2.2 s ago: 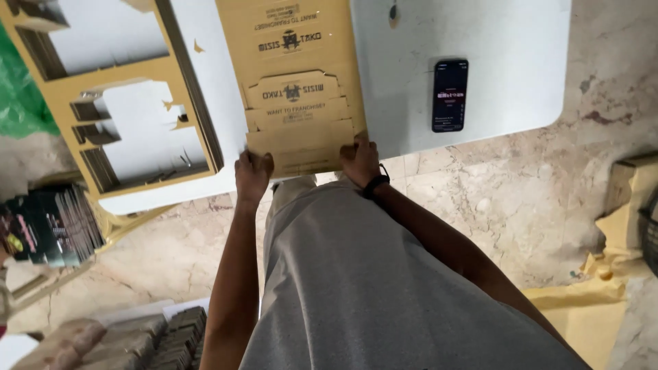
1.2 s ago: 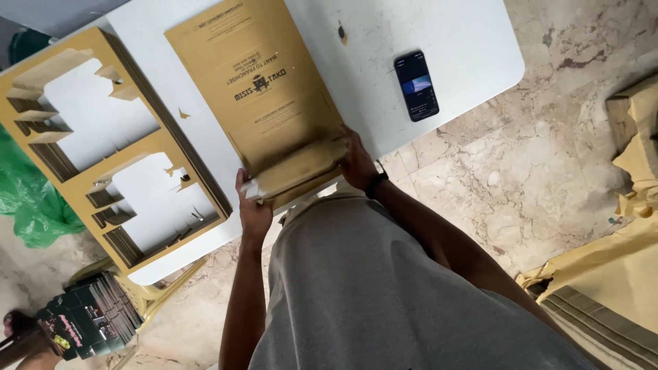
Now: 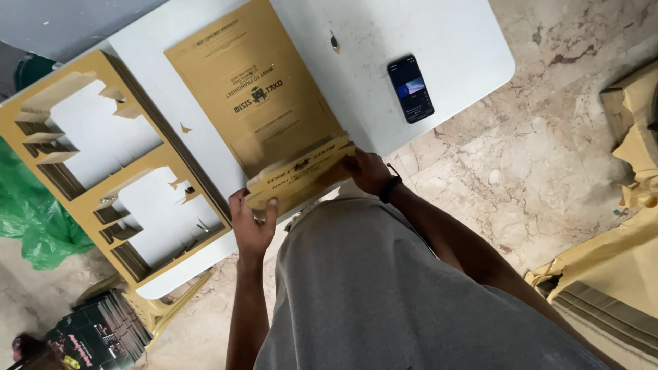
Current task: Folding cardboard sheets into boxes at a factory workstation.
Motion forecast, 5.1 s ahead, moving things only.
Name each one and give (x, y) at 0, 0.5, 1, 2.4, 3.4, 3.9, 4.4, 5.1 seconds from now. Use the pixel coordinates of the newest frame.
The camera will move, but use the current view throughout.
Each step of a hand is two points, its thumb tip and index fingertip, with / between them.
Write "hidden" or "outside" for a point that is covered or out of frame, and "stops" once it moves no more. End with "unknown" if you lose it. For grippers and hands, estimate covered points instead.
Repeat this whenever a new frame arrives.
bunch of brown printed box blanks: (300, 173) (293, 185) (321, 157) outside stops
left hand: (276, 200)/(258, 193) (253, 201)/(257, 204) (327, 165)/(312, 154) (561, 183)/(564, 180) (284, 197)/(279, 198) (258, 207)/(261, 203) (209, 181)/(194, 191) (202, 185)/(199, 188)
right hand: (343, 162)/(346, 157) (343, 170)/(380, 122) (363, 169)/(346, 158) (427, 97)/(418, 115) (341, 221)/(320, 215) (355, 360)/(299, 347) (355, 342)/(327, 346) (336, 333)/(293, 327)

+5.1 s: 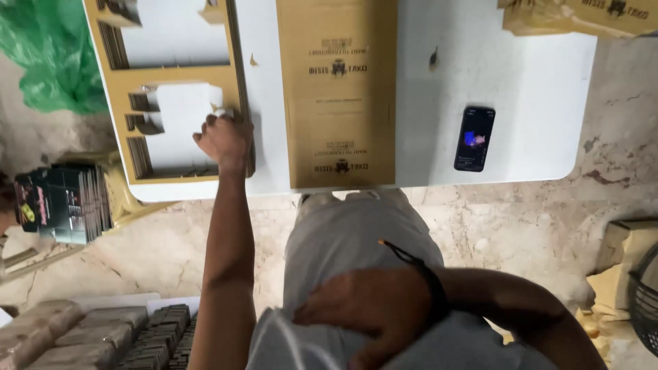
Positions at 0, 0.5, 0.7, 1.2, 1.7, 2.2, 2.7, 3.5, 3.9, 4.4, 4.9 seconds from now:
left hand: (238, 125)/(233, 125) (238, 123)/(233, 127) (251, 128)/(230, 122) (325, 203)/(320, 199) (298, 178)/(292, 174) (288, 169)/(281, 168) (293, 169)/(282, 166) (292, 144)/(289, 143) (272, 115)/(263, 110) (284, 71)/(288, 83) (294, 104)/(284, 90)
right hand: outside/(294, 327) (371, 188)/(371, 177) (391, 184)/(394, 180) (400, 193)/(400, 195) (388, 172)/(393, 168) (391, 171)/(395, 166) (389, 171)/(395, 167) (416, 152)/(416, 137) (389, 96)/(394, 93) (382, 79)/(388, 90) (404, 94)/(411, 91)

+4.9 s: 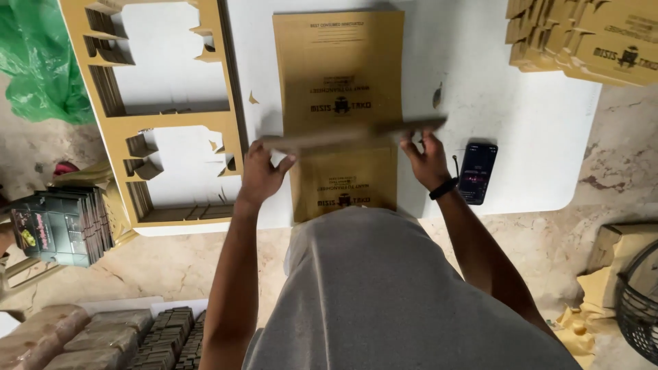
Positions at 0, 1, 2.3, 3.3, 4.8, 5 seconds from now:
long brown die-cut cardboard sheets: (347, 136) (339, 126) (339, 113) (340, 112) (335, 104) (336, 104)
left hand: (298, 156)/(288, 141) (305, 190)/(297, 188) (302, 179)/(291, 184) (307, 194)/(295, 196) (313, 186)/(305, 189) (313, 190)/(306, 190)
right hand: (407, 143)/(414, 139) (369, 196)/(372, 191) (302, 193)/(315, 202) (317, 205)/(325, 205) (321, 188)/(322, 193) (322, 188)/(322, 195)

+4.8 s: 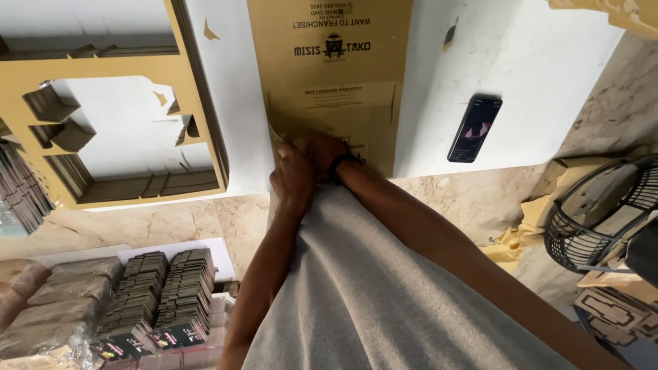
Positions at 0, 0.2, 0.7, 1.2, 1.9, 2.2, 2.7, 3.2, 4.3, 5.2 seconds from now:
long brown die-cut cardboard sheets: (333, 60) (333, 59) (335, 63) (339, 74) (337, 68) (334, 66) (337, 67) (341, 68) (343, 67) (335, 65)
left hand: (302, 156)/(293, 159) (302, 160)/(293, 160) (309, 164)/(284, 164) (311, 179)/(286, 173) (393, 152)/(357, 101) (387, 146)/(355, 98) (378, 161)/(375, 114) (370, 158)/(370, 109) (394, 151)/(366, 88) (387, 141)/(368, 90)
right hand: (310, 156)/(310, 160) (311, 154)/(310, 161) (315, 168)/(315, 172) (389, 156)/(383, 162) (379, 159)/(386, 169) (372, 159)/(382, 170) (396, 156)/(385, 161) (375, 163)/(378, 170) (388, 142)/(395, 157) (378, 140)/(391, 156)

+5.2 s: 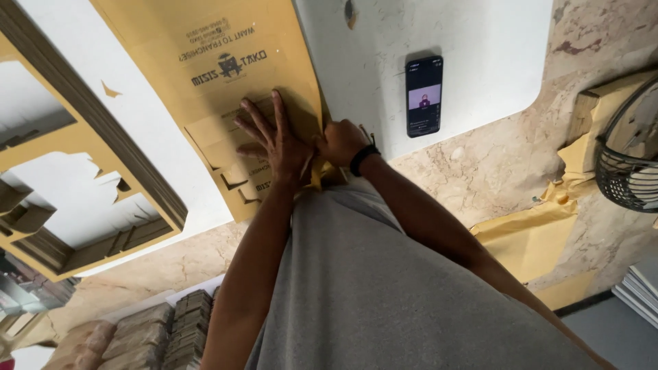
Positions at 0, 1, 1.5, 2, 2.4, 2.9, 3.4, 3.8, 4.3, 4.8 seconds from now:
long brown die-cut cardboard sheets: (234, 78) (233, 77) (234, 76) (236, 74) (212, 80) (236, 77) (236, 80) (239, 79) (240, 73) (241, 69)
brown printed box blank: hidden hidden hidden hidden (267, 152) (273, 135) stops
left hand: (319, 136)/(273, 92) (302, 123)/(244, 95) (303, 123)/(244, 96) (306, 122)/(244, 95) (296, 125)/(247, 105) (229, 176)/(208, 177) (228, 177)/(213, 179) (228, 171)/(216, 176) (232, 175)/(221, 177) (228, 166)/(233, 180)
right hand: (314, 138)/(335, 150) (314, 130)/(323, 137) (318, 114)/(316, 137) (325, 109)/(330, 123) (290, 118)/(283, 107) (318, 122)/(321, 118) (324, 131)/(331, 110) (222, 167)/(243, 179) (237, 182)/(257, 185) (250, 172)/(258, 172)

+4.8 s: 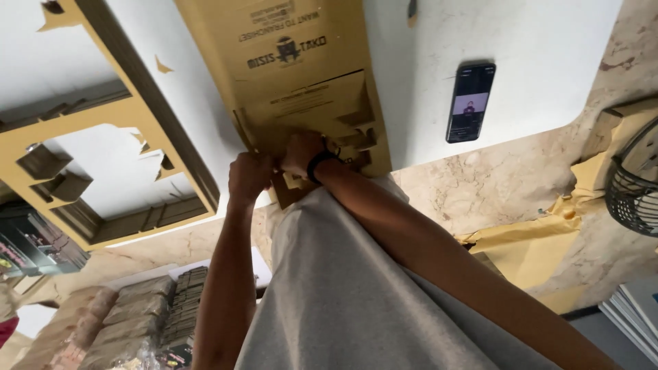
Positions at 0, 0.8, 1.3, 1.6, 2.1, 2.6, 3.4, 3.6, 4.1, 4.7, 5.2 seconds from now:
long brown die-cut cardboard sheets: (291, 60) (294, 60) (300, 61) (289, 64) (281, 81) (284, 81) (278, 68) (290, 80) (302, 65) stops
brown printed box blank: (308, 123) (308, 123) (308, 123) (308, 123) (310, 142) (312, 127) (308, 163) (251, 224) (151, 276) (359, 179) outside
left hand: (267, 156)/(269, 170) (273, 153)/(260, 154) (264, 151)/(257, 156) (253, 154)/(257, 161) (283, 194)/(267, 178) (286, 172)/(267, 172) (280, 225)/(262, 251) (246, 293)/(252, 315) (164, 365)/outside (402, 283)/(396, 313) outside/(638, 143)
right hand: (287, 163)/(295, 164) (285, 165)/(289, 173) (282, 163)/(292, 172) (299, 202)/(319, 186) (310, 176)/(339, 183) (309, 180)/(336, 192) (325, 139)/(360, 165) (328, 179)/(338, 186) (340, 220)/(332, 198) (519, 174)/(537, 129) outside

